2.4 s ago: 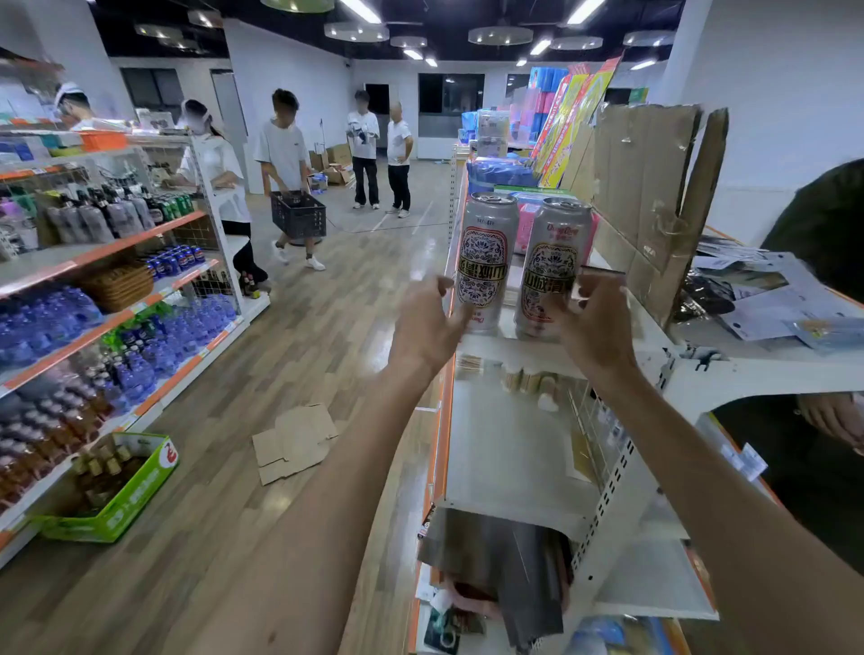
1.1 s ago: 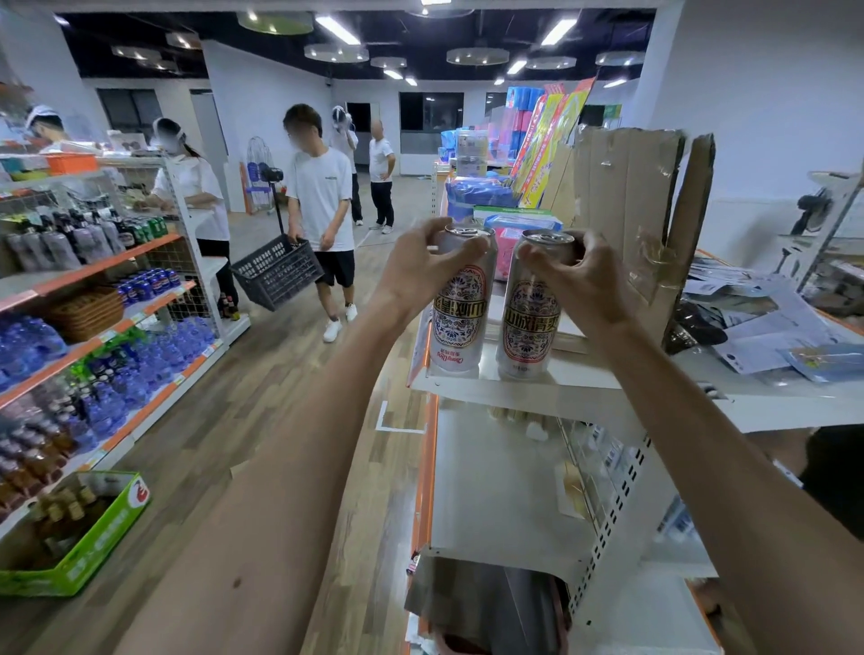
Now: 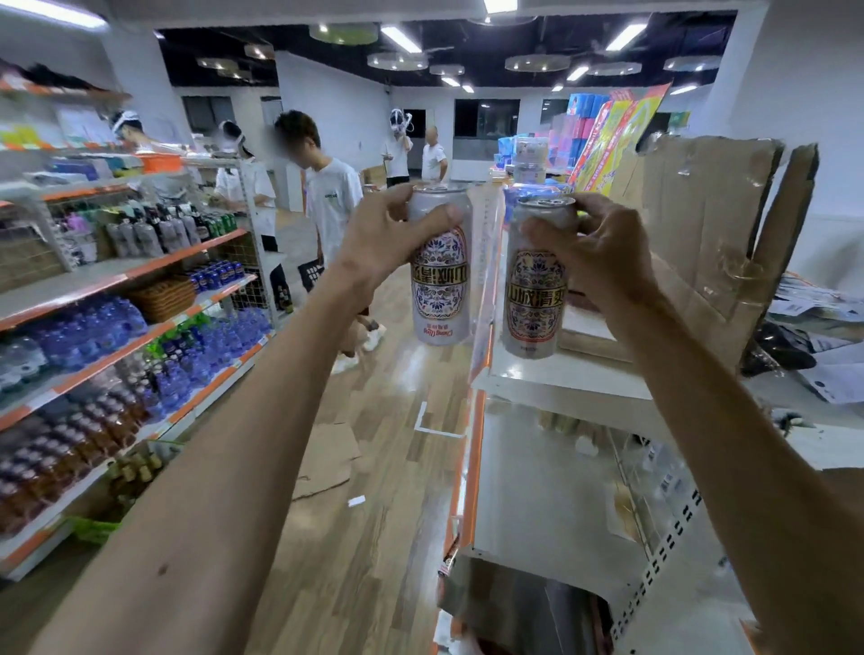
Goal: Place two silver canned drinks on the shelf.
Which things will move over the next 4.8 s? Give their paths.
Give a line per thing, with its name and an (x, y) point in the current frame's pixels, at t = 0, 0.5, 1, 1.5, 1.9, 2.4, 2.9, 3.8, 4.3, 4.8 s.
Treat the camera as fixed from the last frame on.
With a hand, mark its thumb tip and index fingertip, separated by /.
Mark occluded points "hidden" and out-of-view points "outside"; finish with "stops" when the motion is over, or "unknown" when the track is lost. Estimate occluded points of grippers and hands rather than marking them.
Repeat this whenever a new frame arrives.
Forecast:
silver beer can: (440, 266) (67, 431) outside outside outside outside (3, 274) (27, 249) (40, 252) (36, 244)
silver beer can: (537, 277) (202, 394) (86, 440) (46, 380) (18, 350) (14, 320) (51, 277) (64, 250) (71, 250) (69, 242)
left hand: (458, 212)/(450, 206) (93, 367)/(92, 355) (2, 427)/outside outside outside outside (2, 256)/outside (26, 235)/(20, 243) (37, 247)/(26, 245) (33, 234)/(21, 241)
right hand: (526, 221)/(540, 207) (183, 344)/(199, 326) (58, 407)/(80, 394) (17, 357)/(35, 348) outside/(6, 325) outside/(6, 301) (33, 262)/(46, 268) (52, 241)/(52, 239) (61, 246)/(58, 242) (57, 237)/(54, 233)

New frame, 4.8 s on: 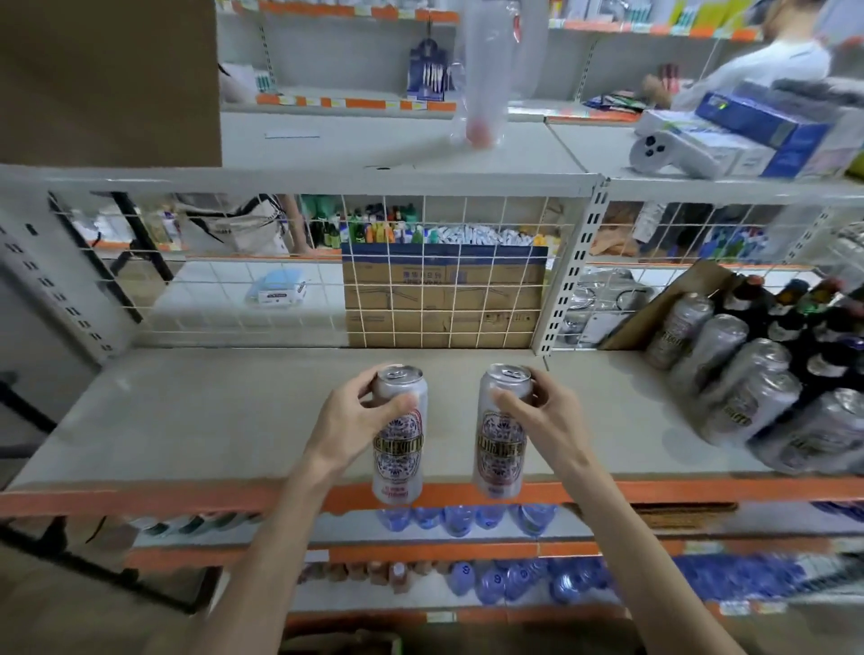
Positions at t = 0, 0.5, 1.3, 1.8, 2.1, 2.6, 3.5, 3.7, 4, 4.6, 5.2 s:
silver beer can: (398, 435) (223, 422) outside hidden hidden hidden outside outside outside outside (45, 318)
silver beer can: (502, 432) (344, 397) outside hidden hidden hidden outside outside outside (93, 342) (104, 315)
left hand: (418, 400)/(410, 371) (237, 377)/(233, 356) outside unknown
right hand: (496, 394)/(502, 374) (333, 361)/(342, 351) outside unknown

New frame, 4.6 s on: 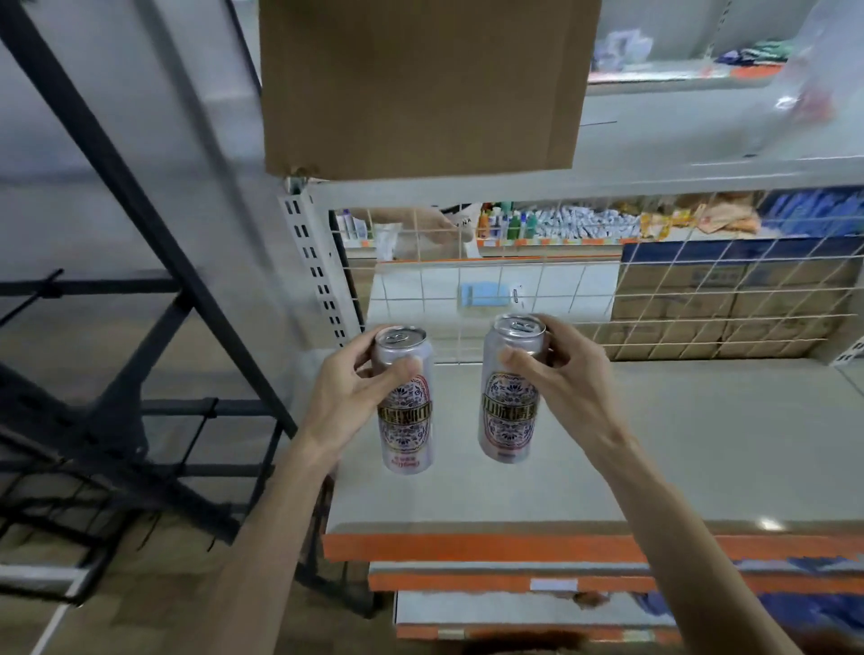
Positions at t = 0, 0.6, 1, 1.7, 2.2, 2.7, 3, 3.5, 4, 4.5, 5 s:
silver beer can: (404, 400) (376, 354) (382, 362) (375, 355) (369, 353) (367, 357) (366, 355) (365, 347) stops
silver beer can: (512, 389) (436, 348) (441, 357) (435, 353) (423, 352) (426, 355) (424, 354) hidden hidden hidden hidden
left hand: (421, 362)/(412, 332) (383, 330)/(379, 309) (388, 345)/(382, 321) (381, 346)/(371, 321) (375, 346)/(367, 321) (372, 357)/(361, 324) (374, 354)/(353, 327) (526, 311)/(521, 306) outside outside outside
right hand: (503, 354)/(513, 325) (427, 321)/(431, 301) (432, 338)/(439, 315) (426, 345)/(432, 318) (413, 349)/(421, 319) (418, 357)/(429, 323) (412, 353)/(432, 316) (612, 391)/(634, 361) outside outside outside

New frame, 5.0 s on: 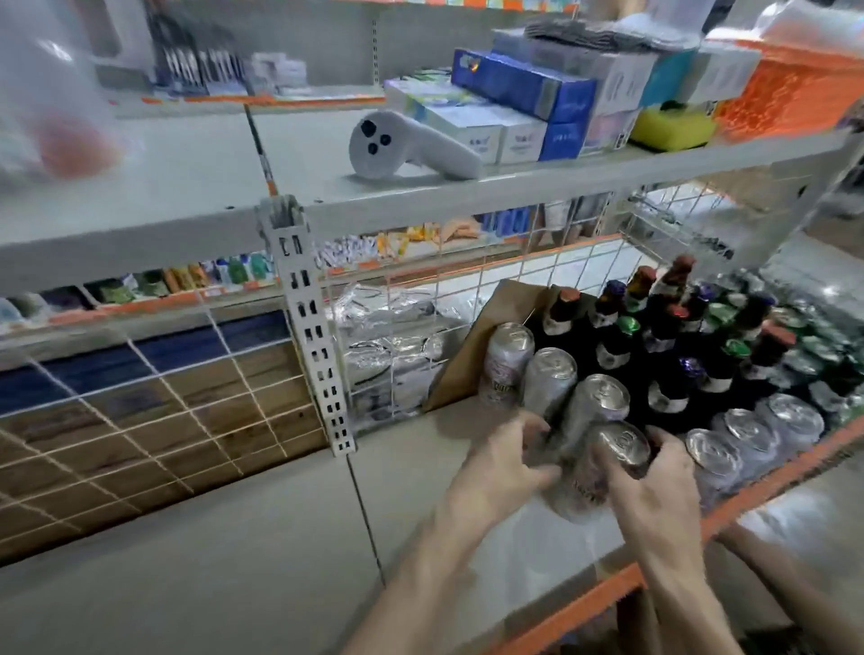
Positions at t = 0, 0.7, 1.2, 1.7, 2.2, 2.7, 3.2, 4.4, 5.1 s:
silver beer can: (590, 413) (466, 477) outside hidden hidden hidden hidden outside outside
silver beer can: (598, 469) (579, 425) (117, 600) hidden hidden hidden hidden outside outside
left hand: (560, 467)/(547, 428) (493, 500)/(461, 445) outside unknown
right hand: (600, 443)/(648, 427) (575, 433)/(625, 424) (157, 615)/(206, 542) unknown

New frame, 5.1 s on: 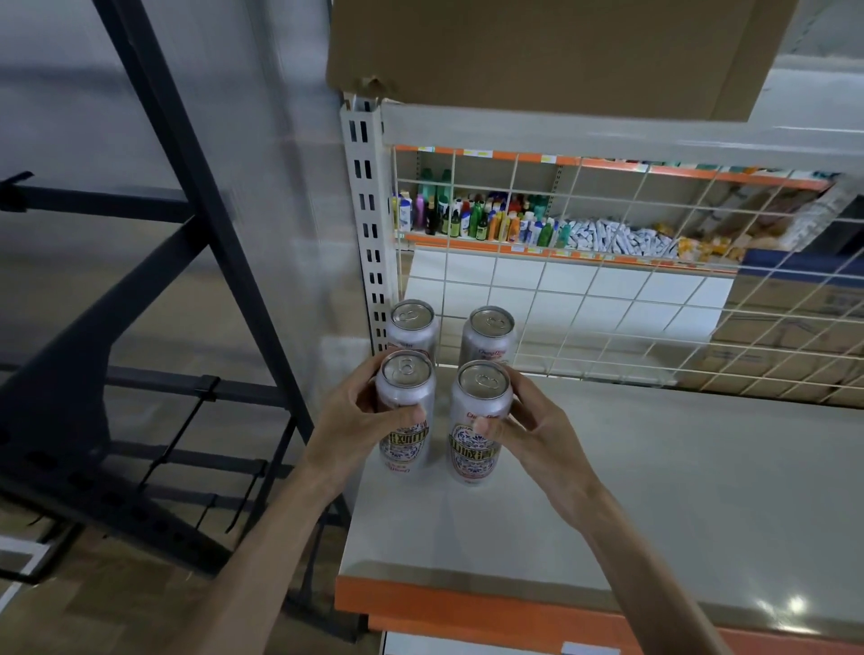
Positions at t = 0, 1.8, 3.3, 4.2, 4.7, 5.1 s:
left hand: (421, 417)/(409, 359) outside/(857, 368) outside outside outside outside
right hand: (477, 428)/(483, 370) outside outside outside outside outside

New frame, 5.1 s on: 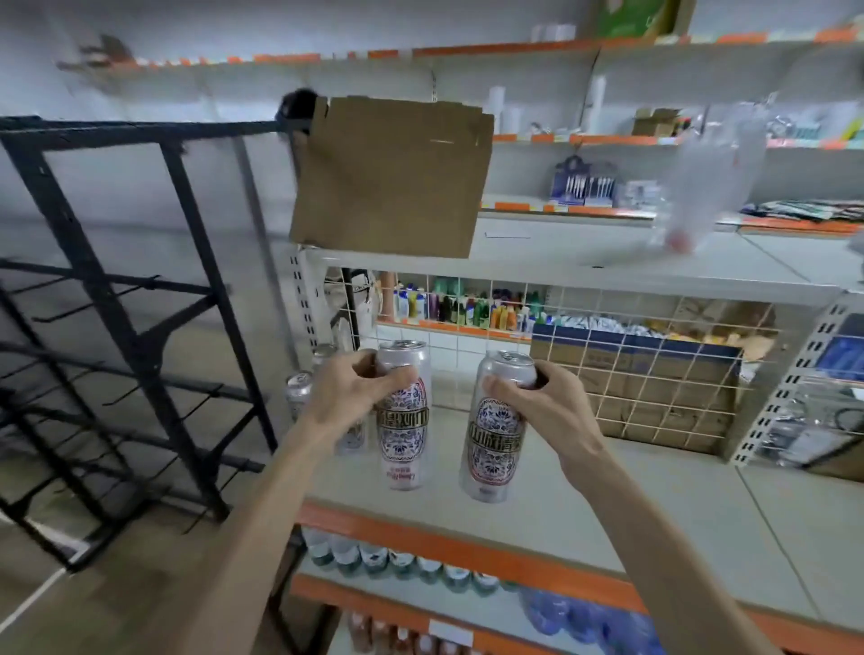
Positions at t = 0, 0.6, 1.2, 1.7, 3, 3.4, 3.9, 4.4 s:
silver beer can: (402, 415) (247, 402) (246, 419) (253, 425) stops
silver beer can: (495, 427) (316, 397) (304, 421) (294, 432) (290, 433) (297, 428) (299, 432) (302, 433)
left hand: (417, 376)/(395, 375) (277, 379)/(280, 366) (275, 412)/(278, 395) (278, 428)/(280, 404) (274, 441)/(281, 411) (264, 440)/(279, 412) (263, 440)/(279, 411) (290, 400)/(286, 370)
right hand: (487, 385)/(500, 377) (332, 374)/(353, 356) (323, 415)/(343, 393) (307, 433)/(333, 411) (296, 452)/(329, 419) (305, 446)/(331, 413) (307, 452)/(333, 418) (341, 444)/(390, 417)

